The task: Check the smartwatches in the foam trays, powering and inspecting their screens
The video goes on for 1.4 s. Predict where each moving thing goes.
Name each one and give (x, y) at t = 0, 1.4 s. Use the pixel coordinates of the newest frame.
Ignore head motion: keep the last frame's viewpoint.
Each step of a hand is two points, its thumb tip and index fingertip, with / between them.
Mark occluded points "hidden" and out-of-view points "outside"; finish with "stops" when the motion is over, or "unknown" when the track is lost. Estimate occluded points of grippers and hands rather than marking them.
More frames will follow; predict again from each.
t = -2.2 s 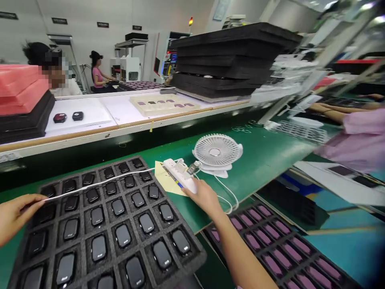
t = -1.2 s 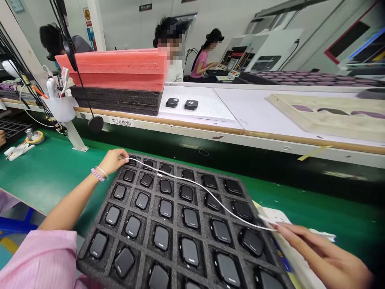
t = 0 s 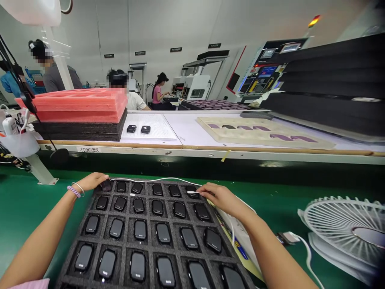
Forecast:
white charging cable: (171, 178) (162, 178)

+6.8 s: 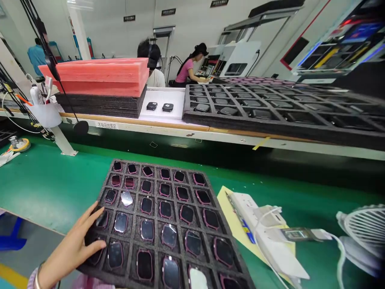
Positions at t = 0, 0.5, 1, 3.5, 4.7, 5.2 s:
foam tray of purple smartwatches: (158, 223) (156, 224) (153, 221) (149, 217) (150, 207) (150, 207)
purple smartwatch: (117, 166) (117, 166) (117, 166) (117, 166) (143, 161) (144, 170)
purple smartwatch: (132, 169) (132, 169) (132, 169) (132, 169) (155, 168) (155, 174)
left hand: (102, 233)/(105, 206) (83, 266)/(93, 217) (81, 247)/(94, 208) (110, 171)/(105, 168) (144, 162)/(143, 155) (149, 175)/(147, 166)

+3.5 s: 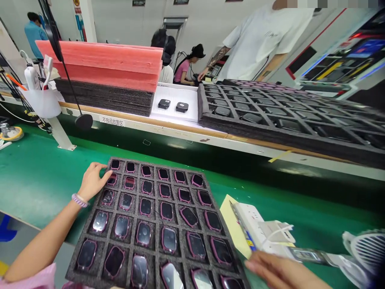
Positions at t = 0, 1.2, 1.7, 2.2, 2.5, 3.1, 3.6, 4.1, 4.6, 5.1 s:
foam tray of purple smartwatches: (155, 225) (158, 216) stops
purple smartwatch: (115, 164) (148, 162) (150, 173) (151, 173) stops
purple smartwatch: (131, 167) (162, 170) (162, 178) (164, 179) stops
left hand: (111, 171)/(106, 166) (149, 163)/(148, 155) (154, 178)/(153, 168) (156, 178)/(153, 168) (156, 177)/(153, 168) (156, 178)/(154, 169) stops

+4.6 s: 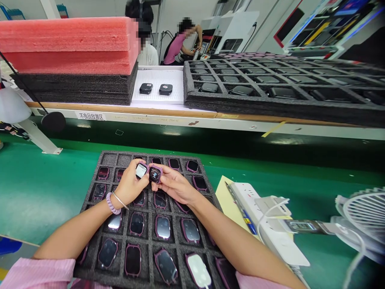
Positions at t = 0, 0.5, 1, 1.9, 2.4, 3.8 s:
purple smartwatch: (141, 170) (141, 171) (140, 145) (148, 132) (149, 132) (151, 133)
purple smartwatch: (155, 174) (155, 174) (162, 148) (167, 133) stops
left hand: (147, 175)/(145, 164) (147, 175)/(145, 164) (143, 136)/(143, 133) (149, 136)/(149, 121) (151, 137)/(149, 121) (152, 136)/(153, 122)
right hand: (161, 178)/(150, 166) (160, 178)/(150, 166) (169, 134)/(154, 138) (167, 135)/(164, 122) stops

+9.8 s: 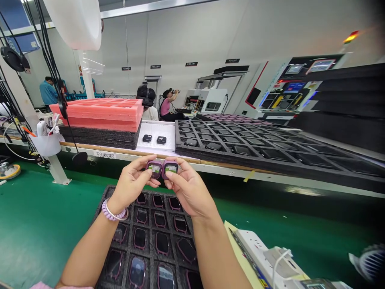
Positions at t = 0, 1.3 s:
purple smartwatch: (155, 169) (147, 163)
left hand: (155, 170)/(157, 156) (152, 173)/(149, 149)

